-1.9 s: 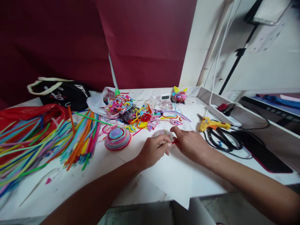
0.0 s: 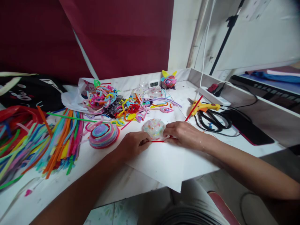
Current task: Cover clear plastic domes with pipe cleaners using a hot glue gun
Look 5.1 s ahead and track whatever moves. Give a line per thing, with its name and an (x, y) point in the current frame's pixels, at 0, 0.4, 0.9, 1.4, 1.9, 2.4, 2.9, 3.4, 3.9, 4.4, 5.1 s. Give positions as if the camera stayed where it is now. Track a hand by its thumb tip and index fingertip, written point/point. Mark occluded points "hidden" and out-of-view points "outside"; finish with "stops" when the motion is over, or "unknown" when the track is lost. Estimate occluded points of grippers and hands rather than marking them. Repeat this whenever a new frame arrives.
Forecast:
red pipe cleaner: (159, 141) (161, 140) (157, 139) (158, 140) (158, 140) (158, 140) (157, 140) (157, 140) (157, 139) (156, 138) (155, 134)
left hand: (149, 143)/(149, 144) (148, 142)/(148, 144) (148, 142)/(147, 143) (147, 142)/(147, 144) (147, 140)/(148, 143) (146, 140)/(146, 142) (146, 140)/(145, 142) (146, 140)/(143, 130) (146, 139)/(144, 123) (147, 138)/(144, 123) (146, 134)/(143, 119)
right hand: (167, 139)/(166, 139) (166, 140)/(167, 141) (164, 139)/(167, 141) (165, 140)/(167, 142) (164, 141)/(166, 141) (164, 140)/(168, 140) (163, 140)/(168, 139) (166, 139)/(165, 131) (164, 139)/(161, 122) (163, 136)/(160, 122) (162, 131)/(158, 119)

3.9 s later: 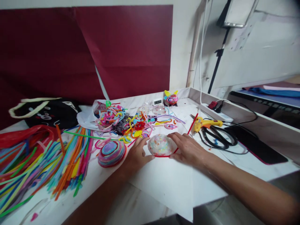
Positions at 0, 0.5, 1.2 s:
red pipe cleaner: (164, 156) (163, 155) (162, 150)
right hand: (171, 156)/(167, 139) (169, 153)/(166, 139) (169, 148)/(164, 135)

